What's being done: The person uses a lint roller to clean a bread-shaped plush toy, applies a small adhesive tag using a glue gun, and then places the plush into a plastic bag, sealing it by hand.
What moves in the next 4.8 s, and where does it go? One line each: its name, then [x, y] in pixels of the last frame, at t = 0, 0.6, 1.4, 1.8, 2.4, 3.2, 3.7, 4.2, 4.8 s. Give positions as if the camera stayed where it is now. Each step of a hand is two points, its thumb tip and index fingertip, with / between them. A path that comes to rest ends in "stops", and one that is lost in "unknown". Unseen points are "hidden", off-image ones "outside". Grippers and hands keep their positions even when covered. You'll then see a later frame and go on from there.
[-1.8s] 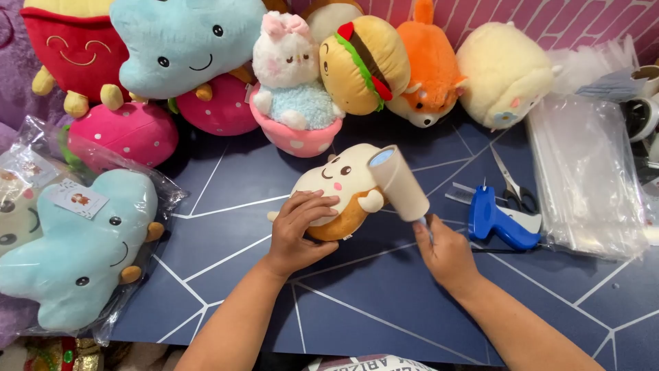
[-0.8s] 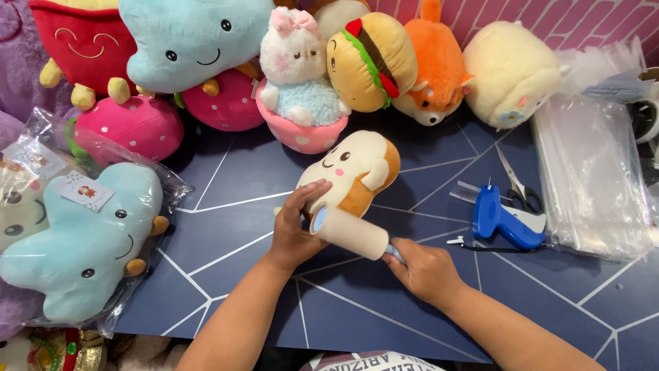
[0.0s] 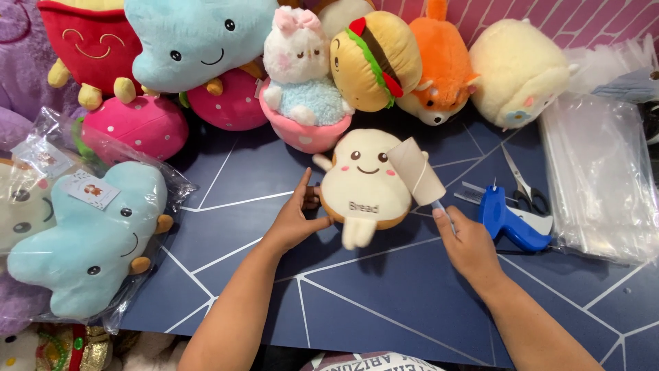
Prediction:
bread-shaped plush toy: [366, 182] [363, 194] [362, 193] [364, 194] [367, 193] [342, 186] [335, 176] [330, 174] [328, 181]
lint roller with blue handle: [418, 175] [397, 194] [363, 231] [376, 221] [372, 226] [360, 230] [358, 237] [367, 230] [342, 252]
left hand: [334, 219]/[309, 172] [351, 236]/[334, 193] [347, 244]/[329, 180] [351, 248]/[326, 176] [347, 244]/[325, 176] [325, 222]/[318, 186] [316, 221]/[322, 192] [317, 216]/[321, 185] [314, 197]/[326, 184]
right hand: [437, 212]/[444, 235] [423, 230]/[434, 239] [394, 251]/[404, 242] [405, 251]/[414, 242] [400, 250]/[409, 242] [393, 250]/[402, 245] [394, 257]/[403, 249] [396, 253]/[405, 248] [379, 268]/[398, 264]

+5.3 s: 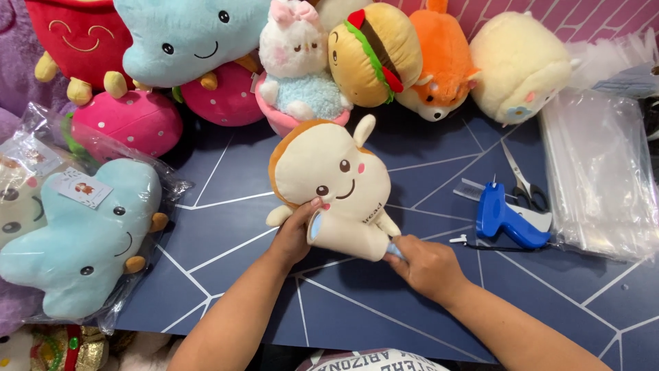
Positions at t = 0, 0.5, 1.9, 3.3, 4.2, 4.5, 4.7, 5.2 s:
bread-shaped plush toy: [331, 179] [342, 191] [357, 199] [327, 179] [332, 191] [341, 197] [353, 204] [354, 201]
lint roller with blue handle: [351, 236] [382, 205] [372, 221] [349, 248] [388, 203] [385, 208] [413, 178] [405, 186]
left hand: [322, 197]/[332, 184] [331, 203]/[340, 188] [355, 238]/[355, 218] [312, 200]/[323, 178] [328, 214]/[329, 192] [340, 226]/[339, 206] [352, 238]/[352, 212] [362, 236]/[357, 206]
right hand: [387, 256]/[397, 245] [406, 240]/[416, 233] [398, 253]/[409, 243] [386, 263]/[400, 256] [407, 238]/[416, 237] [407, 241]/[414, 241] [429, 221]/[428, 222] [420, 228]/[425, 228]

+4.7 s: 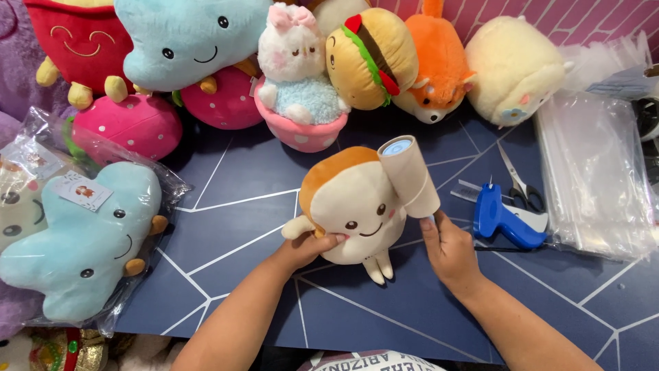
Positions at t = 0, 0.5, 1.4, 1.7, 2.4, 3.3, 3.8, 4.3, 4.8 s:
bread-shaped plush toy: [351, 205] [353, 203] [343, 189] [339, 186] [332, 182] [348, 197] [353, 201] stops
lint roller with blue handle: [411, 179] [403, 187] [364, 216] [361, 218] [347, 244] [377, 210] [384, 210] [394, 200] [398, 194]
left hand: [351, 239]/[350, 214] [360, 237]/[355, 207] [293, 176]/[310, 172] [288, 183]/[302, 175] [274, 180]/[311, 182] [302, 184]/[323, 188] [318, 205]/[316, 170] stops
right hand: [427, 222]/[426, 223] [418, 228]/[423, 229] [397, 247]/[404, 238] [395, 248]/[404, 239] [385, 260]/[393, 255] [402, 240]/[411, 241] [404, 243]/[411, 237] [412, 237]/[417, 238] [413, 233]/[415, 231]

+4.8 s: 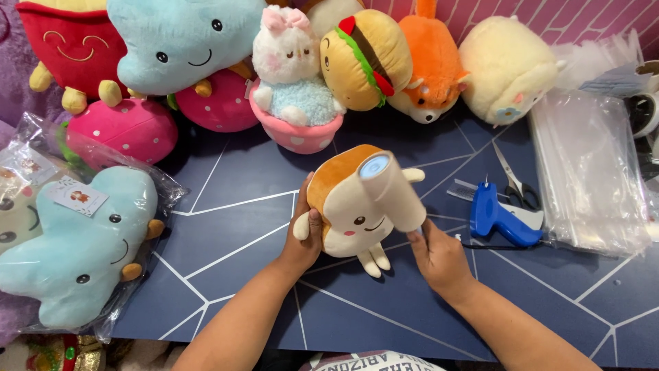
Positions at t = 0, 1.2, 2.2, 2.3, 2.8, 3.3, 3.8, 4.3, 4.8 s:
bread-shaped plush toy: [350, 202] [323, 180] [315, 181] [320, 183] [339, 195] [350, 200] [353, 197] [344, 191] [334, 187]
lint roller with blue handle: [394, 194] [343, 241] [379, 203] [390, 190] [392, 197] [382, 208] [353, 233] [353, 227] [365, 213]
left hand: [314, 208]/[310, 172] [269, 185]/[296, 185] [262, 195]/[285, 182] [265, 196]/[283, 179] [293, 196]/[291, 168] [318, 214]/[310, 179] [330, 224]/[306, 179] [303, 199]/[292, 170] [281, 181]/[279, 167]
right hand: [410, 233]/[412, 231] [380, 263]/[387, 252] [400, 236]/[406, 235] [406, 229]/[409, 231] [404, 231]/[404, 229] [406, 248]/[408, 238] [388, 262]/[392, 249] [388, 255]/[397, 246] [395, 243]/[403, 236]

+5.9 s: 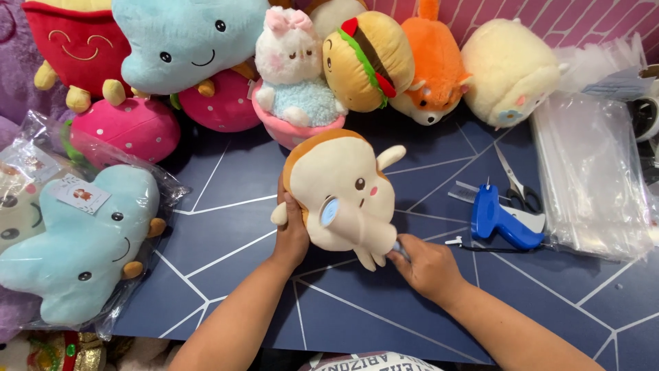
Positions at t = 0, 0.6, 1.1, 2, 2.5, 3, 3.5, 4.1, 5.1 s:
bread-shaped plush toy: [338, 189] [353, 202] [351, 200] [322, 182] [339, 193] [356, 203] [350, 202] [330, 189] [337, 193]
lint roller with blue handle: [361, 226] [376, 215] [382, 204] [376, 206] [400, 181] [412, 180] [396, 193] [344, 236] [393, 182]
left hand: [285, 190]/[283, 165] [312, 212]/[307, 179] [309, 206]/[304, 172] [270, 181]/[281, 169] [286, 191]/[282, 169] [318, 216]/[311, 182] [313, 210]/[308, 175] [279, 181]/[281, 165] [287, 183]/[287, 163]
right hand: [389, 253]/[398, 245] [401, 250]/[412, 241] [403, 243]/[411, 237] [402, 242]/[410, 237] [417, 221]/[413, 223] [424, 223]/[421, 224] [408, 234]/[411, 228] [377, 253]/[386, 250] [413, 222]/[420, 222]

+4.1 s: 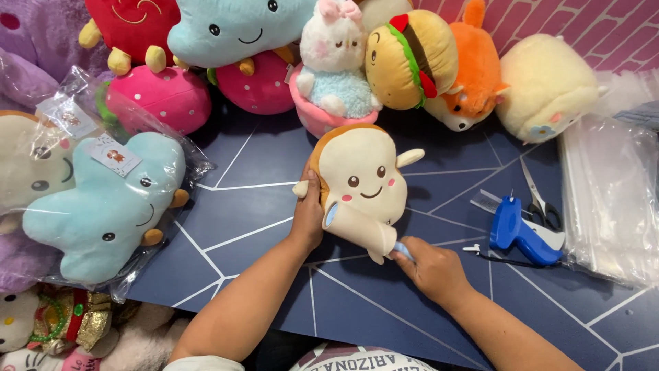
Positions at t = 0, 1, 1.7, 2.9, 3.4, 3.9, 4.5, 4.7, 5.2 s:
bread-shaped plush toy: [359, 180] [364, 186] [368, 190] [379, 193] [364, 183] [357, 177] [354, 174] [355, 170] [356, 164]
lint roller with blue handle: [362, 230] [418, 183] [416, 195] [442, 178] [456, 181] [395, 227] [414, 198] [375, 237] [370, 239]
left hand: [312, 166]/[312, 151] [318, 169]/[318, 151] [328, 177]/[332, 151] [336, 192]/[339, 159] [309, 167]/[313, 150] [303, 166]/[312, 151] [303, 165]/[314, 149] [298, 173]/[303, 154] [305, 171]/[296, 149]
right hand: [395, 251]/[403, 249] [434, 225]/[439, 225] [426, 230]/[433, 229] [452, 221]/[450, 226] [465, 215]/[452, 236] [424, 247]/[426, 242] [429, 237]/[432, 235] [407, 253]/[415, 246] [403, 254]/[417, 250]

